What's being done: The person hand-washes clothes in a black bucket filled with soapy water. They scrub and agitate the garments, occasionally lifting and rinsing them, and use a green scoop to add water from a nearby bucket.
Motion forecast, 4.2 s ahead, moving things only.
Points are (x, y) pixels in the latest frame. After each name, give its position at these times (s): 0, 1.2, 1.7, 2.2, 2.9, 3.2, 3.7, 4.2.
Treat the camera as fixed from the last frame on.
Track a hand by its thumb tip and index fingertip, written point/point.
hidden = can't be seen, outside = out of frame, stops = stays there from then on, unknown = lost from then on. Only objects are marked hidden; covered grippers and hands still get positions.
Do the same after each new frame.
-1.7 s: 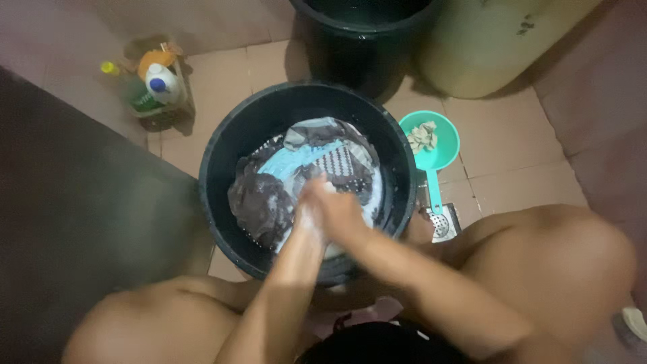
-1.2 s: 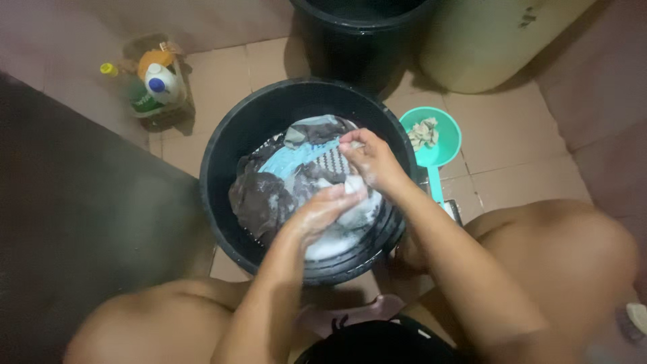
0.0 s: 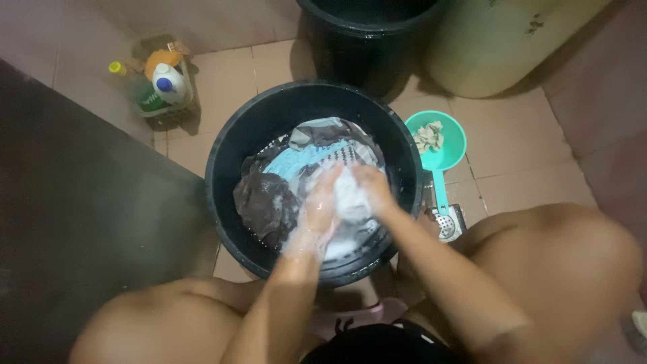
small white garment: (351, 196) (350, 170) (346, 201) (355, 172) (317, 168) (297, 153) (296, 181) (296, 175)
left hand: (333, 166)/(349, 165) (333, 152)/(344, 143) (342, 189)/(351, 192) (349, 161)/(360, 155) (285, 130)/(299, 126) (286, 144)/(284, 141) (280, 185)/(286, 184) (300, 176)/(302, 177)
right hand: (352, 168)/(345, 171) (374, 162)/(350, 167) (329, 175)/(333, 181) (367, 165)/(352, 171) (350, 179)/(342, 178) (346, 233)/(343, 237) (370, 213)/(373, 215) (313, 168)/(308, 154)

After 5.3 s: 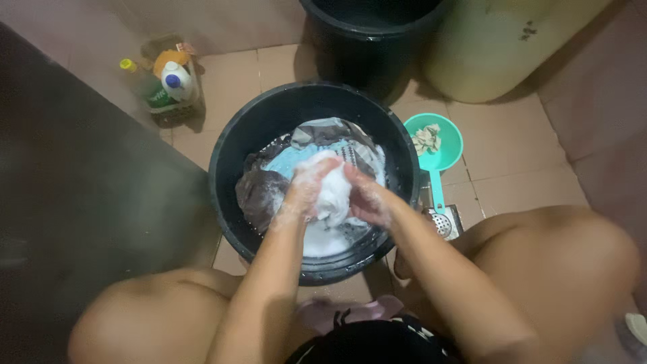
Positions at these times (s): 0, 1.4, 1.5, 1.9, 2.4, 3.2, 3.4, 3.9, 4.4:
small white garment: (332, 190) (377, 161) (417, 144) (441, 148) stops
small light blue garment: (289, 161) (289, 161) (289, 161) (289, 161) (314, 152) (298, 220) (330, 214) (318, 198) (331, 190)
left hand: (334, 161)/(338, 161) (297, 165)/(305, 167) (290, 175)/(293, 174) (295, 184)/(295, 184) (296, 166)/(296, 170) (312, 187)/(320, 189) (316, 174)/(327, 181) (290, 176)/(289, 180) (337, 193)/(338, 196)
right hand: (347, 168)/(326, 170) (369, 162)/(366, 161) (415, 135)/(391, 136) (344, 189)/(339, 201) (347, 187)/(343, 197) (304, 196)/(307, 197) (333, 185)/(332, 193) (341, 194)/(343, 196) (348, 199)/(337, 184)

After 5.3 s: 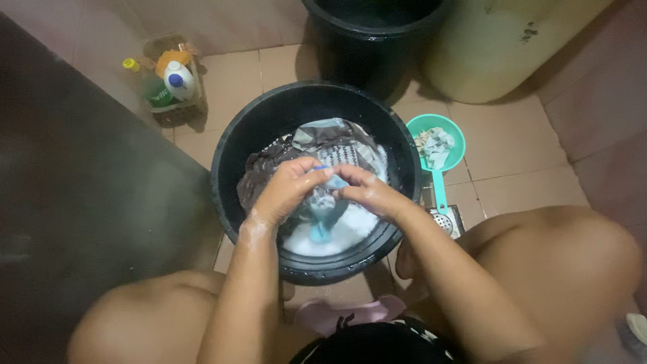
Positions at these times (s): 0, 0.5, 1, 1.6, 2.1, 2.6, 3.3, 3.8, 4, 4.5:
small light blue garment: (326, 197) (321, 193) (339, 177) (336, 186) (329, 202) (333, 165) (349, 194) (319, 187) (341, 203) (349, 196)
left hand: (326, 173)/(328, 178) (303, 160)/(301, 171) (336, 187)/(342, 187) (304, 159)/(316, 160) (336, 184)/(344, 185) (303, 151)/(313, 138) (338, 167)/(344, 159) (321, 179)/(320, 177) (331, 187)/(337, 189) (340, 166)/(347, 168)
right hand: (335, 196)/(326, 175) (327, 199)/(327, 194) (344, 168)/(339, 147) (358, 156)/(344, 155) (322, 195)/(325, 194) (359, 158)/(342, 172) (352, 171)/(348, 172) (319, 185)/(321, 186) (327, 181)/(328, 186) (362, 163)/(359, 159)

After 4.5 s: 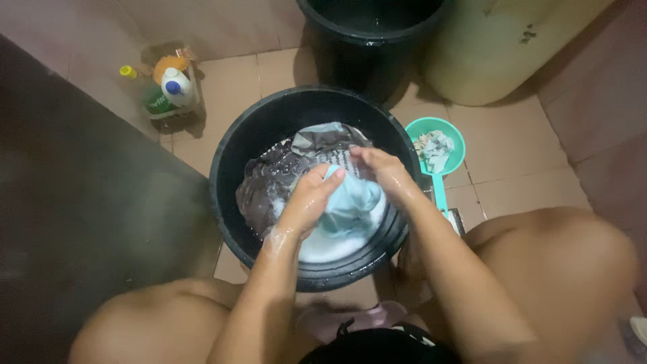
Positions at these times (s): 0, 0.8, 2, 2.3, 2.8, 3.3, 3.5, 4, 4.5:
small light blue garment: (349, 200) (364, 228) (322, 189) (348, 195) (323, 193) (332, 201) (347, 192) (365, 204) (355, 222)
left hand: (340, 170)/(348, 172) (365, 208)/(371, 223) (311, 184)/(333, 189) (334, 165)/(350, 170) (310, 163)/(328, 167) (327, 176)/(338, 180) (333, 162)/(344, 159) (322, 169)/(334, 173) (339, 188)/(353, 196)
right hand: (363, 166)/(359, 162) (358, 158)/(360, 147) (321, 190)/(330, 199) (373, 154)/(354, 166) (335, 166)/(330, 166) (330, 191)/(326, 186) (363, 157)/(351, 166) (318, 188)/(315, 179) (332, 182)/(338, 189)

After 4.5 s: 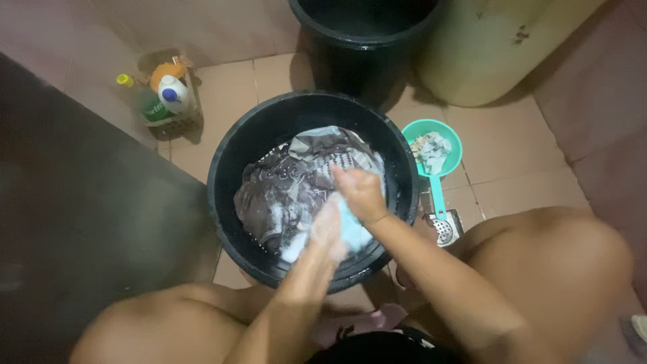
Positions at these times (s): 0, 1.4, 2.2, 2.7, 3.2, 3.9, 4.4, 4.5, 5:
small light blue garment: (351, 224) (318, 215) (337, 195) (338, 211) (338, 185) (337, 214) (342, 198) (343, 219) (324, 224)
left hand: (335, 190)/(348, 199) (319, 190)/(330, 196) (317, 167)/(331, 187) (323, 182)/(341, 186) (333, 189)/(337, 175) (326, 191)/(342, 191) (319, 187)/(333, 195) (331, 187)/(340, 188) (333, 182)/(344, 186)
right hand: (327, 185)/(334, 191) (314, 196)/(317, 196) (321, 184)/(320, 175) (329, 169)/(334, 180) (352, 153)/(336, 164) (323, 190)/(329, 181) (327, 183)/(320, 187) (331, 178)/(325, 177) (322, 188)/(321, 180)

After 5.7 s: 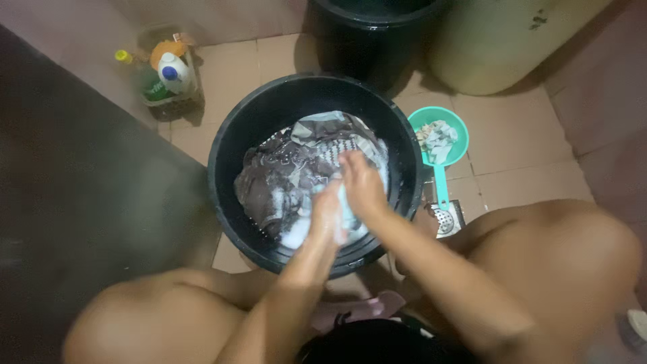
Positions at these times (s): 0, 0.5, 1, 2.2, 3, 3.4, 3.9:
small light blue garment: (346, 207) (342, 202) (334, 197) (336, 226) (296, 159) (287, 180) (311, 193)
left hand: (335, 181)/(344, 184) (325, 170)/(339, 170) (332, 180)/(344, 178) (326, 173)/(340, 171) (278, 134)/(286, 129) (263, 176)/(275, 168) (303, 163)/(309, 169)
right hand: (338, 168)/(333, 161) (340, 170)/(339, 162) (328, 168)/(330, 156) (326, 179)/(326, 161) (342, 232)/(346, 231) (330, 208)/(326, 216) (302, 165)/(306, 147)

